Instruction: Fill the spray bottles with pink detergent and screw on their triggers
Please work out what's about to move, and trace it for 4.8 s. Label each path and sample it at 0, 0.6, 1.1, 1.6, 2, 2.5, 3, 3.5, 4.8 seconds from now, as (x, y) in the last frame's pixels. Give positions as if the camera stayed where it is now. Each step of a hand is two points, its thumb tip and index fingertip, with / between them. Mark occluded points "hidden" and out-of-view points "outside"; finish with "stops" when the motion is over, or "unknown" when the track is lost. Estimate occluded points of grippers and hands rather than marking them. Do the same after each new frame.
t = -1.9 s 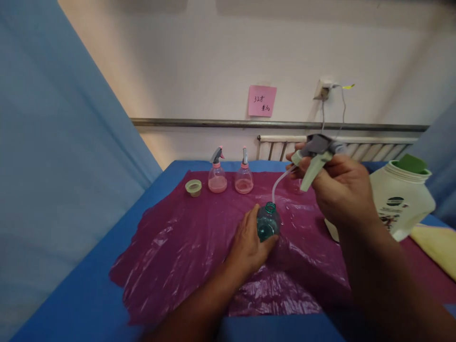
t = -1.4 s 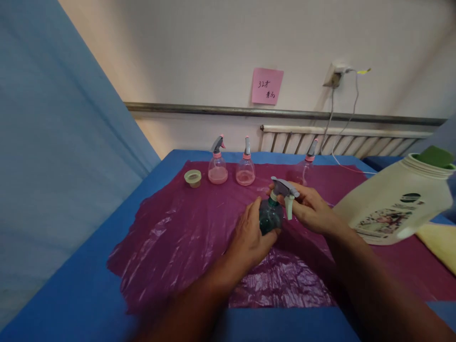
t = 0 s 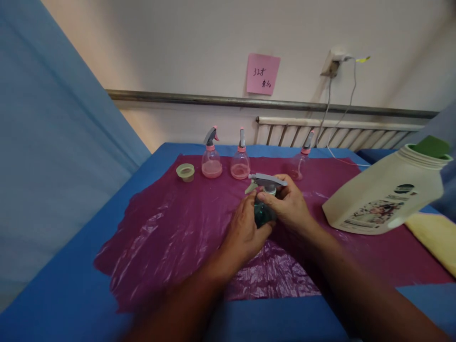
teal spray bottle: (264, 212) (265, 211) (263, 212) (263, 211) (263, 213) (264, 211) (265, 212) hidden (262, 165)
grey and pale green spray trigger: (267, 182) (267, 183) (270, 180) (269, 181) (271, 181) (271, 181) (276, 179) hidden (267, 141)
left hand: (270, 222)/(263, 192) (270, 224)/(261, 191) (270, 222)/(263, 194) (272, 222)/(262, 194) (272, 223)/(265, 195) (271, 223)/(262, 194) (272, 226)/(255, 192) (273, 227)/(276, 221) (271, 225)/(273, 224)
right hand: (258, 195)/(267, 185) (269, 194)/(261, 190) (256, 197)/(270, 192) (265, 198)/(261, 181) (260, 196)/(270, 192) (271, 195)/(265, 188) (269, 196)/(270, 191) unknown

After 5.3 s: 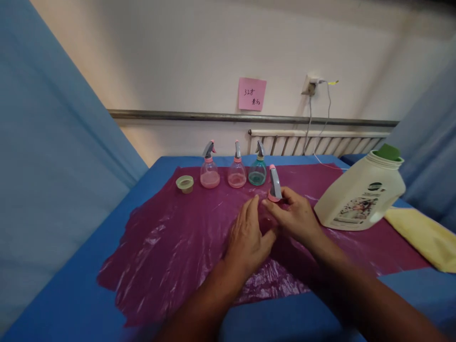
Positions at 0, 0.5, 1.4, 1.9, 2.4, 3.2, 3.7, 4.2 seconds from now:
grey and pink spray trigger: (275, 183) (272, 189) (231, 214) (186, 261) (184, 248) stops
white detergent jug with green spout: (361, 193) (361, 193) (361, 193) (361, 193) (361, 193) (359, 192) (359, 192) (342, 189)
right hand: (264, 201)/(267, 198) (269, 204)/(269, 198) (240, 217)/(227, 200) (185, 247)/(172, 257) (287, 216)/(279, 196) unknown

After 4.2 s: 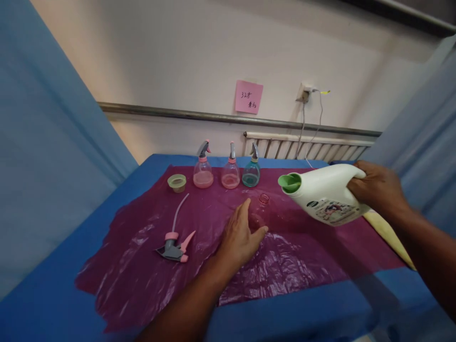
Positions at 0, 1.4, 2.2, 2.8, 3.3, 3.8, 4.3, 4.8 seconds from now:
white detergent jug with green spout: (330, 194) (330, 187) (332, 184) (332, 183) (333, 182) stops
right hand: (346, 177)/(348, 178) (345, 166)/(352, 164) (347, 160)/(355, 160) (345, 156)/(359, 158) (348, 156)/(360, 156) (350, 157)/(362, 156) (350, 154)/(362, 156) (352, 154)/(363, 155)

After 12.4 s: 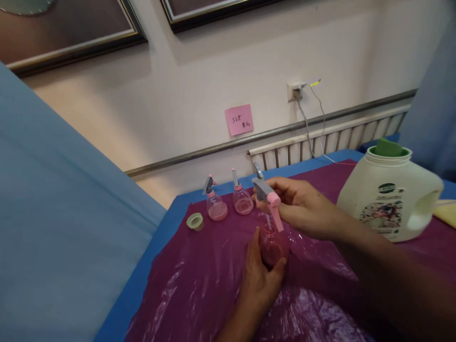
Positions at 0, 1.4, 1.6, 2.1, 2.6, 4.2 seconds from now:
grey and pink spray trigger: (267, 197) (266, 221) (264, 219) (261, 220) (267, 219) (270, 213)
left hand: (282, 259)/(258, 227) (286, 256)/(269, 226) (285, 256)/(267, 225) (286, 256)/(269, 225) (285, 257)/(267, 226) (288, 256)/(272, 228)
right hand: (256, 210)/(253, 199) (262, 233)/(271, 223) (261, 233)/(268, 219) (267, 227)/(260, 218) (273, 226)/(261, 223) (264, 232)/(276, 222)

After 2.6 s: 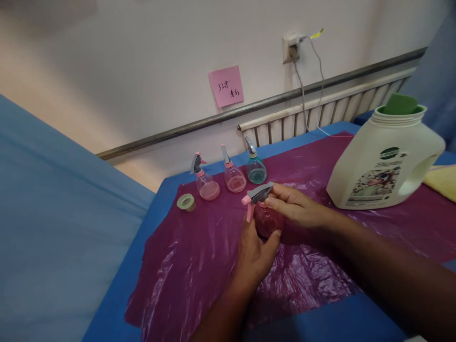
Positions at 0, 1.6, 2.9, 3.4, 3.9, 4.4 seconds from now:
clear pink spray bottle: (268, 219) (267, 222) (267, 222) (267, 220) (271, 212) (276, 205)
grey and pink spray trigger: (259, 196) (261, 190) (265, 189) (266, 188) (275, 177) (278, 172)
left hand: (276, 231)/(258, 203) (279, 230)/(264, 205) (279, 230)/(264, 204) (278, 231)/(262, 202) (276, 227)/(251, 202) (262, 225)/(249, 203)
right hand: (265, 202)/(252, 200) (256, 209)/(268, 199) (264, 208)/(263, 199) (264, 207)/(264, 202) (269, 196)/(270, 191) (273, 190)/(274, 186)

